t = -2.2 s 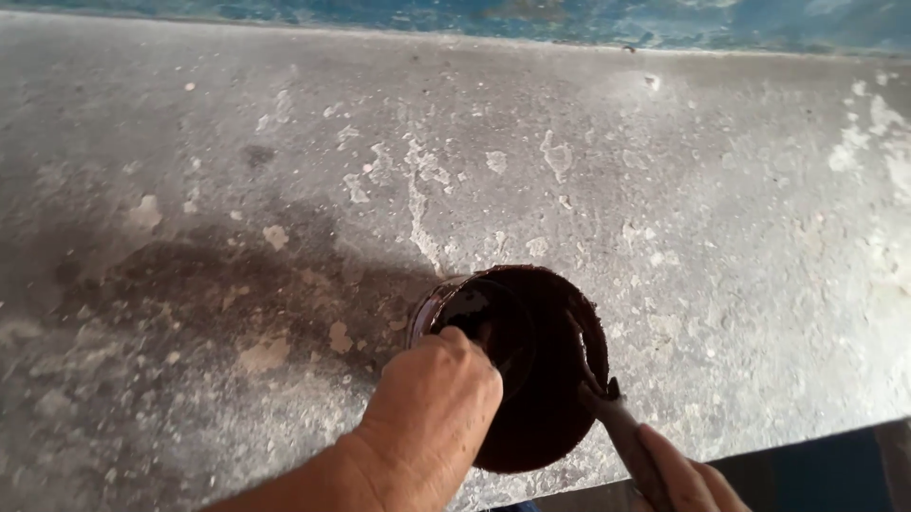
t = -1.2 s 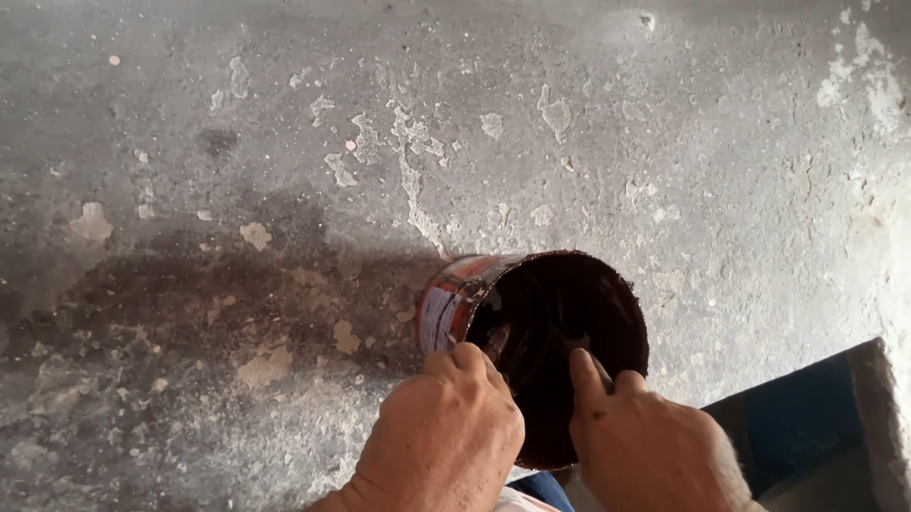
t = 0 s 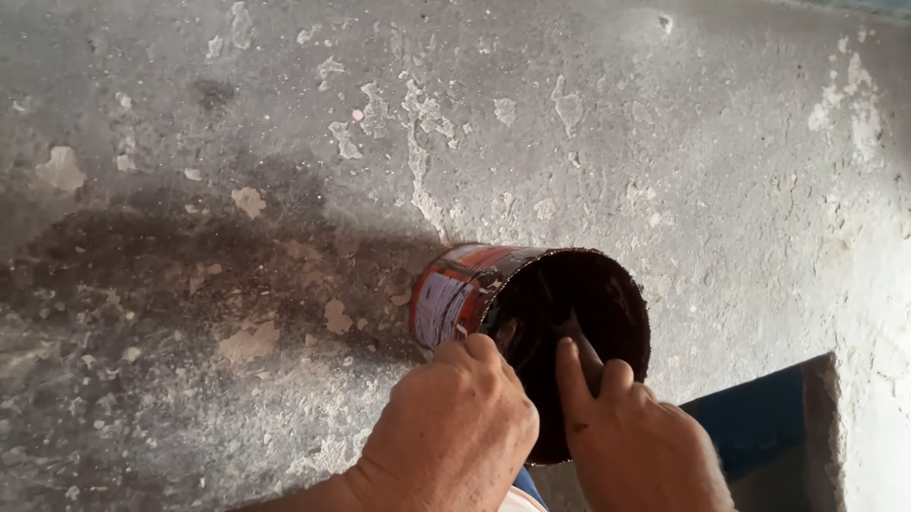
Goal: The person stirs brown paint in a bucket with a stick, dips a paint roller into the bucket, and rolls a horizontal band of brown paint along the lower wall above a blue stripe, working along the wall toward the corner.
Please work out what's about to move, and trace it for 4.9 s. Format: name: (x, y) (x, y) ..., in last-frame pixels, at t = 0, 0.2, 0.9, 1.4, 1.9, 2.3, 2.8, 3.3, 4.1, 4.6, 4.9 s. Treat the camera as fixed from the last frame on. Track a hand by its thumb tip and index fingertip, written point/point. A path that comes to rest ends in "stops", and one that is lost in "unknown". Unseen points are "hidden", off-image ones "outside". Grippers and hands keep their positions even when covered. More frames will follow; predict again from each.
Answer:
paint bucket: (532, 347) (532, 346) (554, 349) (561, 358) (566, 360) (563, 358) (579, 350) stops
small paint roller: (572, 333) (566, 329) (581, 333) (584, 341) (577, 393) (595, 350) (576, 334) (583, 334) (577, 331) stops
paint brush: (504, 336) (505, 336) (515, 342) (518, 347) (520, 353) (508, 346) (515, 319) stops
left hand: (466, 417)/(449, 385) (463, 419)/(445, 392) (472, 417)/(462, 367) (468, 415)/(476, 354) (467, 412)/(477, 353) (463, 409)/(474, 348) (487, 379)/(477, 343) (466, 412)/(480, 342) (471, 411)/(484, 339) stops
right hand: (593, 410)/(575, 336) (588, 401)/(569, 330) (601, 401)/(600, 333) (609, 413)/(607, 349) (617, 469)/(612, 406) (620, 445)/(615, 371) (597, 422)/(596, 348) (602, 411)/(600, 345) (586, 404)/(588, 340) (585, 404)/(587, 343) (581, 403)/(586, 335)

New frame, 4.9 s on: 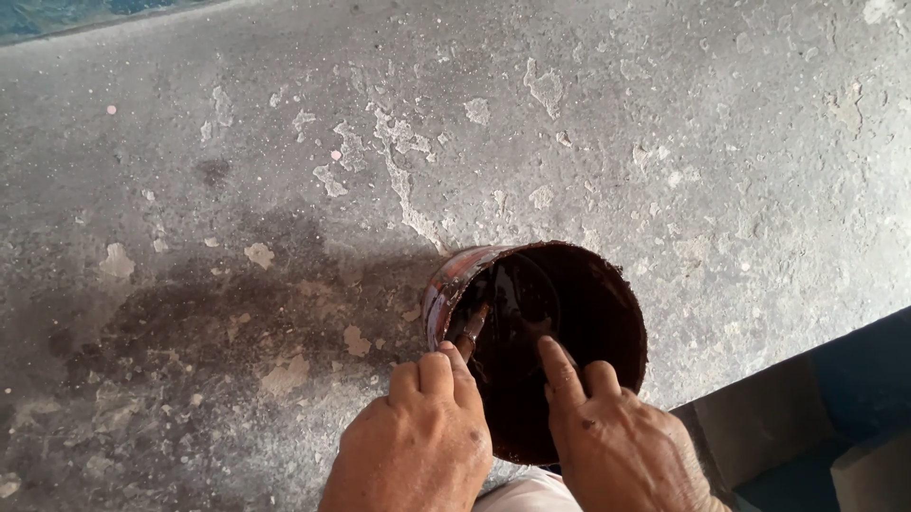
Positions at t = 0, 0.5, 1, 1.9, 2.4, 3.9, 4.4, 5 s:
paint bucket: (537, 348) (536, 346) (537, 344) (538, 347) (537, 346) (524, 339) (521, 338) (507, 330)
small paint roller: (539, 331) (531, 333) (543, 365) (535, 331) (565, 352) (550, 335) (551, 324) (520, 319)
paint brush: (471, 330) (470, 330) (473, 326) (475, 329) (477, 329) (465, 310) (458, 309) (451, 304)
left hand: (429, 420)/(438, 351) (424, 424)/(434, 346) (424, 417)/(439, 349) (422, 423)/(434, 349) (419, 419)/(436, 350) (425, 396)/(426, 334) (417, 394)/(422, 335) (415, 380)/(418, 320)
right hand: (553, 403)/(555, 331) (554, 405)/(549, 335) (583, 437)/(577, 367) (555, 401)/(551, 333) (612, 444)/(599, 365) (594, 412)/(585, 344) (593, 399)/(587, 332) (546, 389)/(527, 313)

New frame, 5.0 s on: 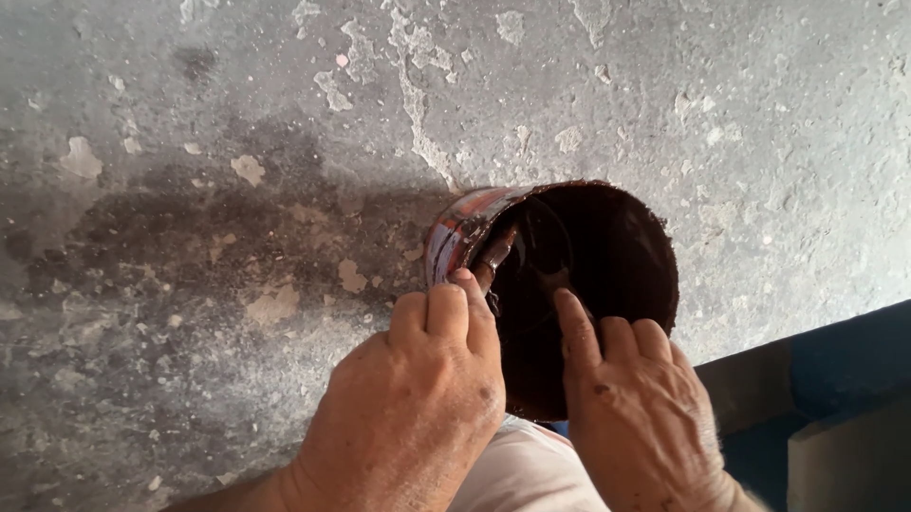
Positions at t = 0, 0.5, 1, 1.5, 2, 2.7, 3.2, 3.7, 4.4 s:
paint bucket: (552, 292) (554, 290) (555, 289) (555, 289) (548, 289) (538, 285) (529, 289) (520, 286) (515, 276)
small paint roller: (557, 284) (556, 285) (575, 306) (575, 342) (565, 325) (545, 333) (550, 303) (599, 291) (590, 286)
paint brush: (494, 256) (494, 254) (494, 251) (493, 249) (486, 251) (476, 246) (471, 248) (456, 247) (472, 261)
left hand: (445, 332)/(457, 269) (443, 339)/(459, 271) (441, 335)/(449, 272) (437, 341)/(449, 274) (436, 345)/(441, 279) (429, 335)/(439, 266) (431, 339)/(437, 263) (412, 350)/(425, 267) (424, 322)/(427, 284)
right hand: (575, 360)/(564, 280) (575, 354)/(570, 282) (615, 395)/(612, 320) (625, 430)/(617, 361) (592, 416)/(593, 345) (581, 404)/(570, 334) (585, 353)/(571, 299) (704, 334)/(671, 316) (692, 309)/(654, 304)

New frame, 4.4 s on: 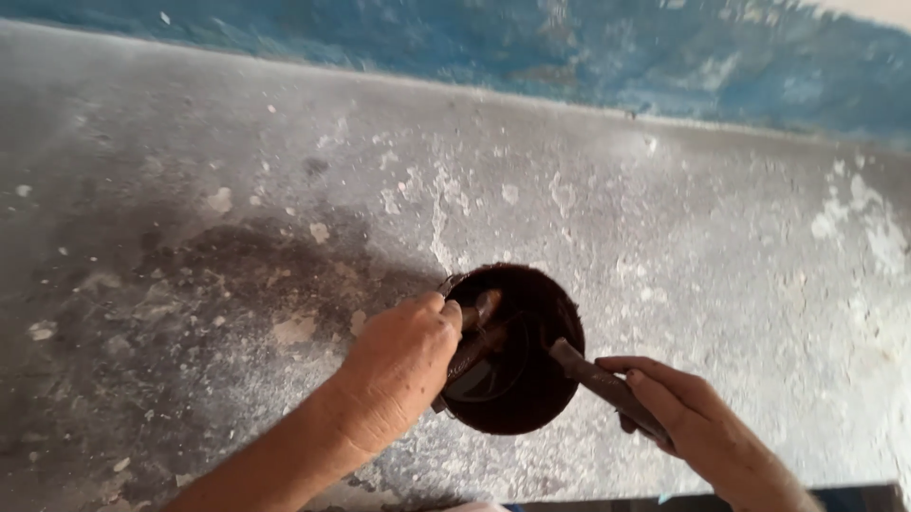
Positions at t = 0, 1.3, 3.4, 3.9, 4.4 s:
paint bucket: (508, 347) (476, 320) stops
small paint roller: (561, 353) (542, 330) (559, 328) (568, 302) (575, 281)
paint brush: (477, 310) hidden (442, 258) stops
left hand: (437, 345)/(444, 320) (448, 308)/(424, 313) (314, 411)/(314, 415) (312, 405)/(288, 405) (314, 404)/(290, 406)
right hand: (632, 372)/(610, 376) (619, 334)/(593, 340) (590, 341)/(601, 336) unknown

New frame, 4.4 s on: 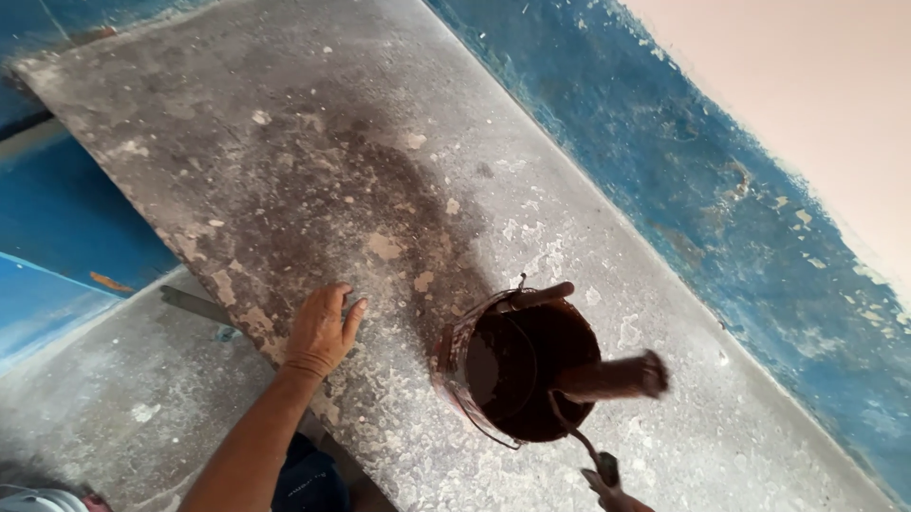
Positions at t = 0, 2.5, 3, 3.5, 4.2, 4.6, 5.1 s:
small paint roller: (587, 432) hidden (559, 440) (562, 423) (572, 402) (586, 390) (589, 386)
left hand: (364, 302)/(347, 290) (351, 283)/(337, 270) (347, 280)/(335, 268) stops

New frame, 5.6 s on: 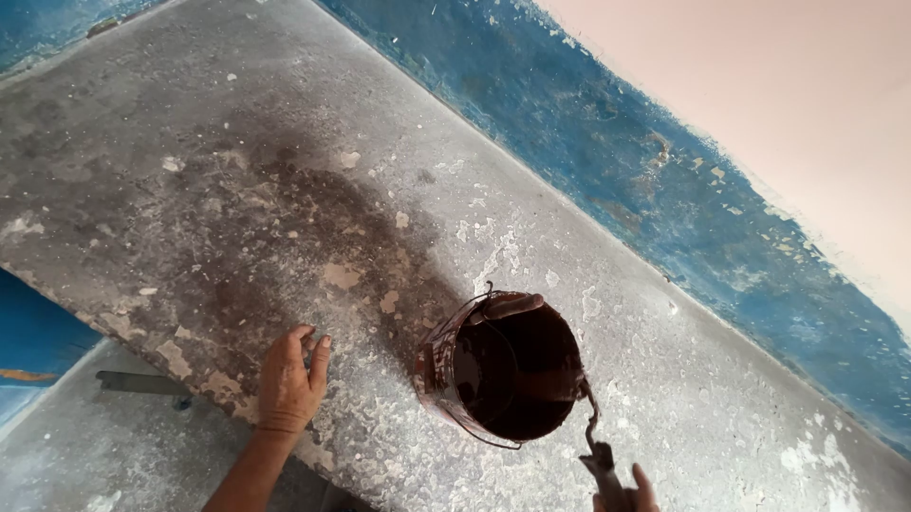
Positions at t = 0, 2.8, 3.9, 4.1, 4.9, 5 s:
small paint roller: (591, 424) (746, 447) (725, 294) (696, 266) (669, 259) (699, 282)
right hand: (602, 484)/(626, 466) outside/(734, 501) (738, 336)/(751, 322) (710, 305)/(721, 291) (689, 297)/(700, 283) (717, 324)/(728, 310)

